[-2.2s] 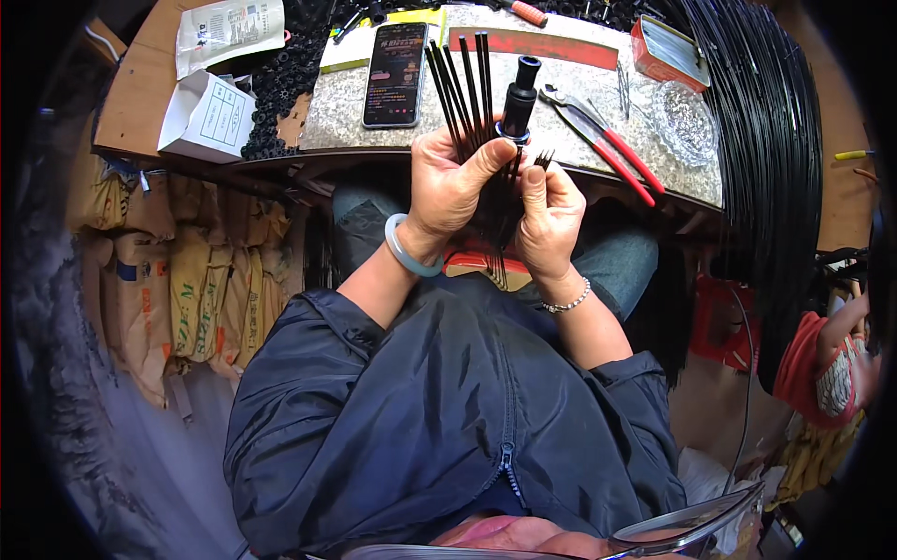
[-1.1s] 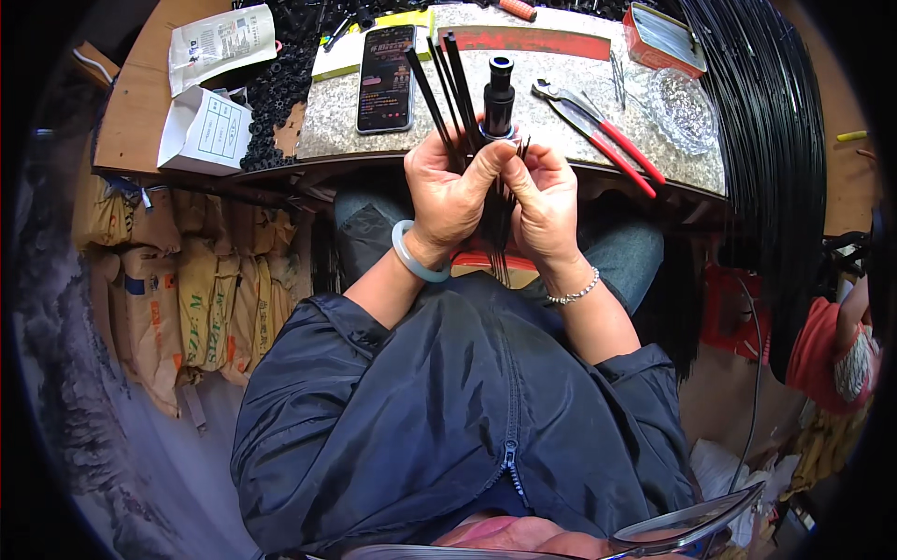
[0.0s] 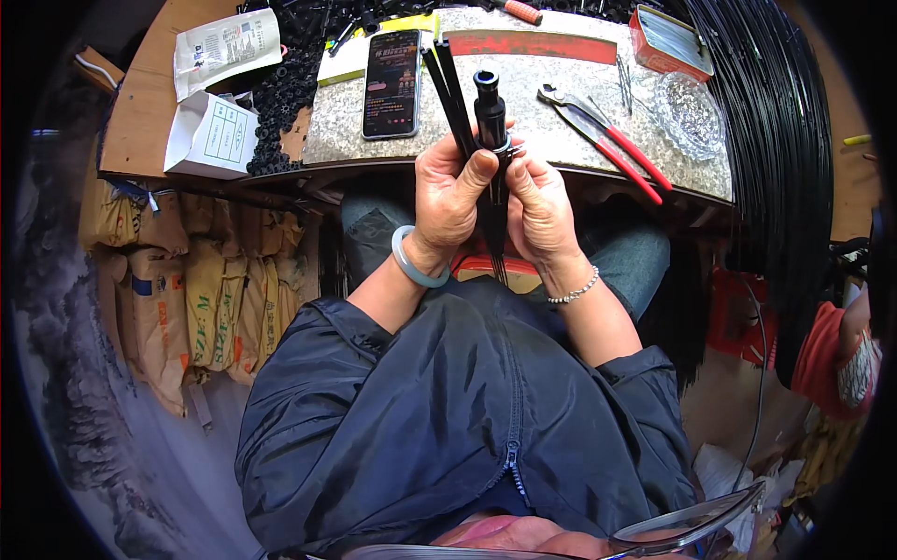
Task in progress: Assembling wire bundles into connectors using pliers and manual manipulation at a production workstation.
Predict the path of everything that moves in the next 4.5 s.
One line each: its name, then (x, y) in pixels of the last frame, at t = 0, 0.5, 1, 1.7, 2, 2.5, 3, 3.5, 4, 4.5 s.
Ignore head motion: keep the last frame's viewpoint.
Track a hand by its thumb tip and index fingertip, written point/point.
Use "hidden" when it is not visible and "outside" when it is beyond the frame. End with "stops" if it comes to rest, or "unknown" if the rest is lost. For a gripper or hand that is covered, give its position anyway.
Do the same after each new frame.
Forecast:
black rib bundle with tubular connector: (492, 143) (488, 144) (484, 133) (448, 153) (462, 158) (447, 157) (398, 135) (419, 127) (425, 154) (430, 154)
red-handled pliers: (603, 137) (603, 137) (603, 137) (603, 137) (603, 137) (603, 137) (591, 128) (542, 178) (524, 248) (523, 236)
left hand: (490, 159)/(503, 122) (477, 156)/(500, 124) (459, 131)/(504, 112) (506, 141)/(519, 121) (518, 150)/(517, 116) (497, 140)/(507, 117) (462, 127)/(466, 99) (462, 119)/(468, 98) (475, 142)/(486, 144) (484, 149)/(499, 136)
right hand: (514, 162)/(496, 151) (504, 162)/(492, 160) (489, 162)/(486, 146) (471, 239)/(512, 151) (487, 181)/(501, 161) (503, 173)/(506, 186) (616, 155)/(627, 152) (590, 226)/(594, 183) (564, 336)/(557, 303) (570, 324)/(541, 285)

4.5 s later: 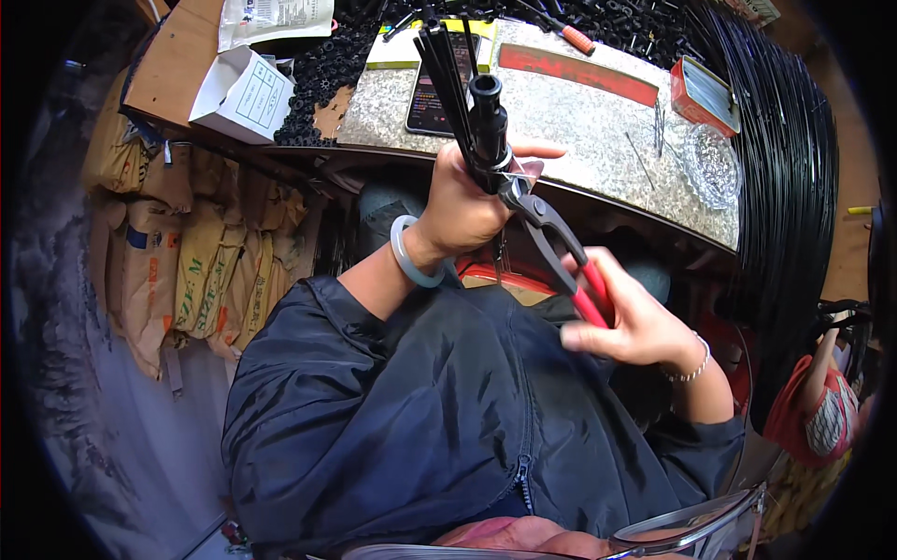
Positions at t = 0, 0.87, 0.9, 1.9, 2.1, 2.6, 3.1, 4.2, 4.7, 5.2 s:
black rib bundle with tubular connector: (486, 160) (488, 166) (487, 167) (522, 170) (528, 177) (491, 152) (503, 150) (499, 173) (507, 167) (499, 164)
red-handled pliers: (563, 253) (569, 240) (570, 242) (601, 147) (600, 146) (611, 175) (616, 209) (581, 248) (575, 241) (584, 229)
left hand: (539, 166)/(554, 157) (537, 179)/(551, 162) (537, 180)/(551, 162) (564, 202)/(578, 184) (565, 203)/(577, 190) (548, 152)/(553, 134) (546, 147)/(561, 132) (550, 173)/(567, 150) (550, 170)/(568, 150) (546, 168)/(558, 157)
right hand: (586, 341)/(565, 302) (594, 279)/(575, 242) (595, 280)/(580, 254) (533, 201)/(547, 172) (536, 203)/(552, 184) (594, 228)/(605, 205) (638, 252)/(659, 234) (597, 312)/(598, 266) (591, 290)/(573, 234) (586, 264)/(588, 269)

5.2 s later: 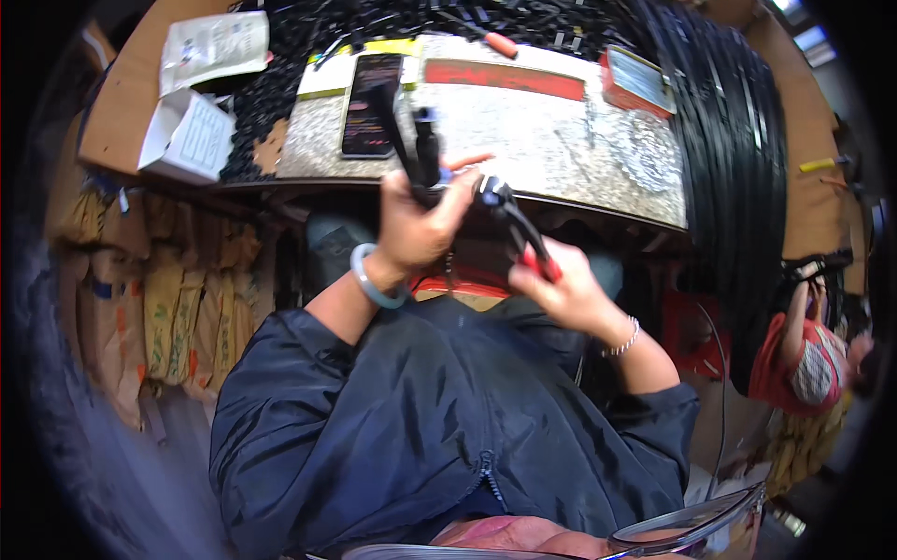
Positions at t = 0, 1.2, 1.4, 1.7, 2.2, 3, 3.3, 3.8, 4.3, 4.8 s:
black rib bundle with tubular connector: (426, 179) (473, 192) (460, 197) (457, 202) (451, 199) (445, 196) (444, 195) (446, 194) (429, 170) (425, 163)
red-handled pliers: (520, 230) (487, 311) (479, 310) (500, 297) (488, 331) (465, 314) (467, 313) (464, 304) (502, 130) (516, 229)
left hand: (472, 177)/(484, 164) (522, 196)/(527, 162) (516, 210)/(518, 165) (504, 208)/(519, 184) (502, 191)/(516, 174) (501, 208)/(509, 175) (507, 209)/(507, 171) (501, 204)/(509, 174) (478, 168)/(495, 150) (475, 160)/(489, 139)
right hand: (527, 264)/(530, 269) (499, 220)/(515, 208) (482, 225)/(500, 201) (504, 198)/(520, 191) (480, 229)/(501, 209) (456, 222)/(477, 200) (465, 209)/(478, 198) (465, 206)/(481, 197) (493, 185)/(497, 148) (535, 267)/(514, 230)

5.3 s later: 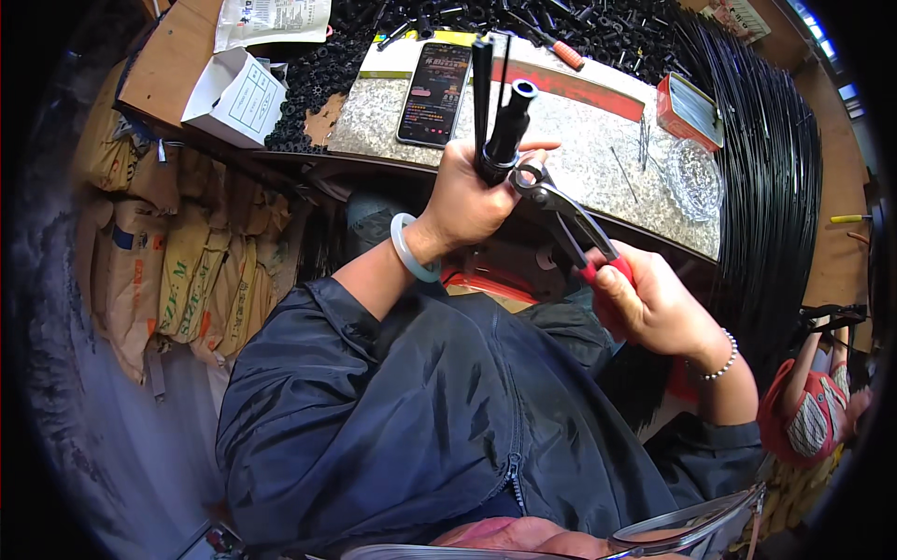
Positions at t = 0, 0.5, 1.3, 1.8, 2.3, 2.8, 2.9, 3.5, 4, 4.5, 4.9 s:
black rib bundle with tubular connector: (493, 160) (495, 152) (452, 152) (367, 246) hidden hidden hidden hidden hidden hidden hidden
red-handled pliers: (577, 231) (587, 225) (592, 181) (610, 182) stops
bundle of thin black wired ribs: hidden hidden hidden hidden hidden (599, 233) (596, 244) (564, 231) stops
small black ring connector: hidden hidden hidden hidden hidden hidden hidden (537, 65) (635, 123) (633, 147) (627, 168)
left hand: (533, 163)/(554, 144) (536, 166)/(558, 145) (520, 160)/(520, 125) (377, 216)/(418, 221) (393, 170)/(389, 160) (324, 107)/(317, 105) (324, 107)/(317, 105) (504, 55)/(533, 20) (607, 102)/(640, 95) (610, 148)/(638, 120) (614, 184)/(643, 151)
right hand: (593, 271)/(586, 277) (595, 263)/(608, 273) (605, 227)/(619, 200) (526, 352)/(533, 284) (593, 270)/(573, 270) (571, 235)/(573, 237) (566, 238)/(565, 237) (556, 246)/(541, 244) (561, 240)/(539, 240) (562, 242)/(544, 245) (569, 242)/(542, 223)

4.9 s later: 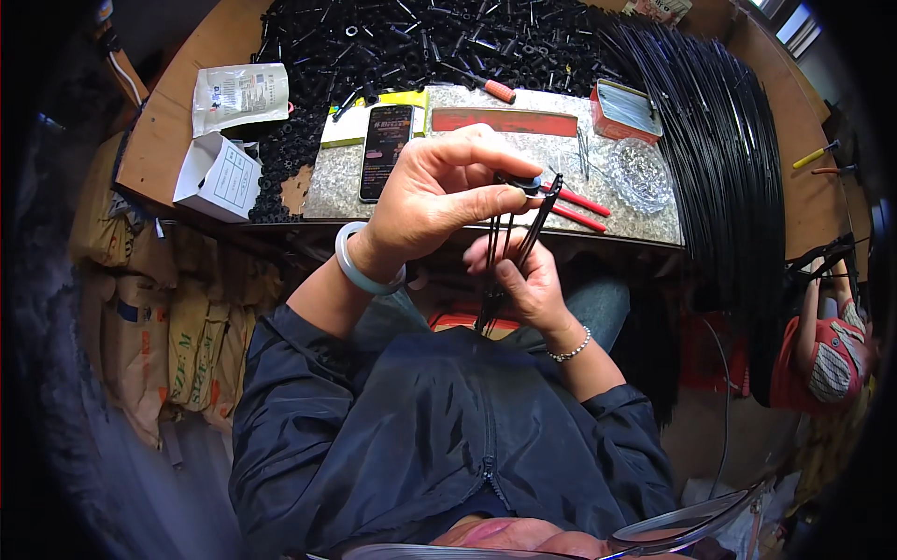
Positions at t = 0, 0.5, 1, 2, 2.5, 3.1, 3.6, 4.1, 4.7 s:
red-handled pliers: (568, 204) (568, 204) (568, 204) (568, 204) (568, 204) (568, 204) (568, 204) (568, 204) (534, 191)
bundle of thin black wired ribs: (507, 246) (512, 243) (516, 251) (512, 247) (510, 210) (468, 219) (445, 230) (466, 237) (424, 214)
small black ring connector: (524, 183) (527, 199) (530, 210) (514, 191) (515, 184) (471, 197) (448, 211) (469, 220) (425, 197)
left hand: (516, 200)/(536, 164) (512, 220)/(527, 183) (507, 239)/(535, 142) (526, 220)/(535, 173) (537, 225)/(539, 119) (513, 198)/(516, 129) (486, 188)/(503, 176) (499, 201)/(509, 176) (455, 177)/(472, 161)
right hand: (509, 260)/(487, 249) (539, 231)/(518, 219) (528, 235)/(510, 225) (519, 233)/(524, 217) (510, 240)/(478, 235) (476, 241)/(476, 227) (552, 514)/(569, 424) (472, 289)/(513, 221) (554, 212)/(567, 207)

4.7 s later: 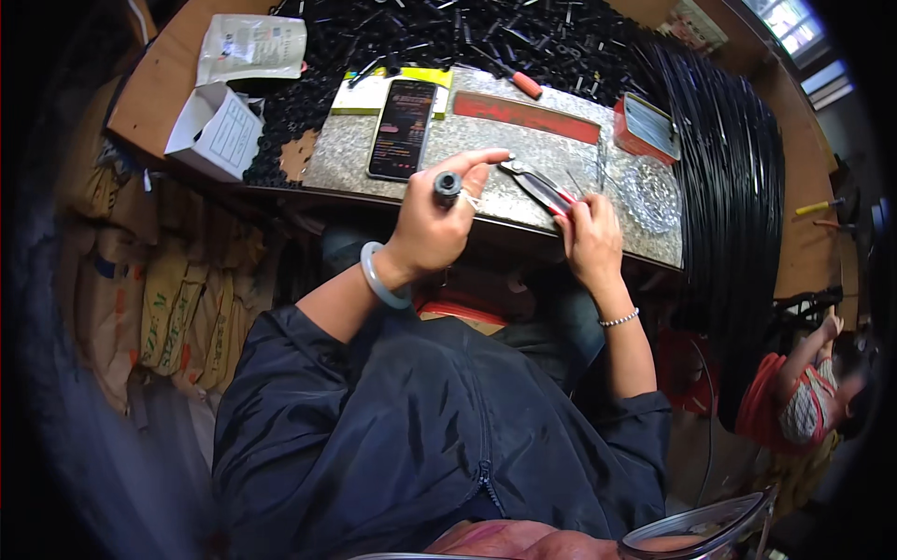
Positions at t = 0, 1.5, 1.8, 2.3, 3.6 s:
red-handled pliers: (544, 190) (525, 300) (530, 270) (522, 299) (638, 182)
bundle of thin black wired ribs: (443, 202) (451, 222) (454, 223) (459, 224) (449, 230)
small black ring connector: (447, 183) (456, 205) (459, 206) (465, 209) (450, 212)
left hand: (484, 167)/(502, 153) (496, 187)/(515, 175) unknown
right hand: (565, 216)/(578, 213) (548, 382)/(521, 349) (539, 333)/(543, 279) (530, 368)/(509, 321) (650, 205)/(662, 206)

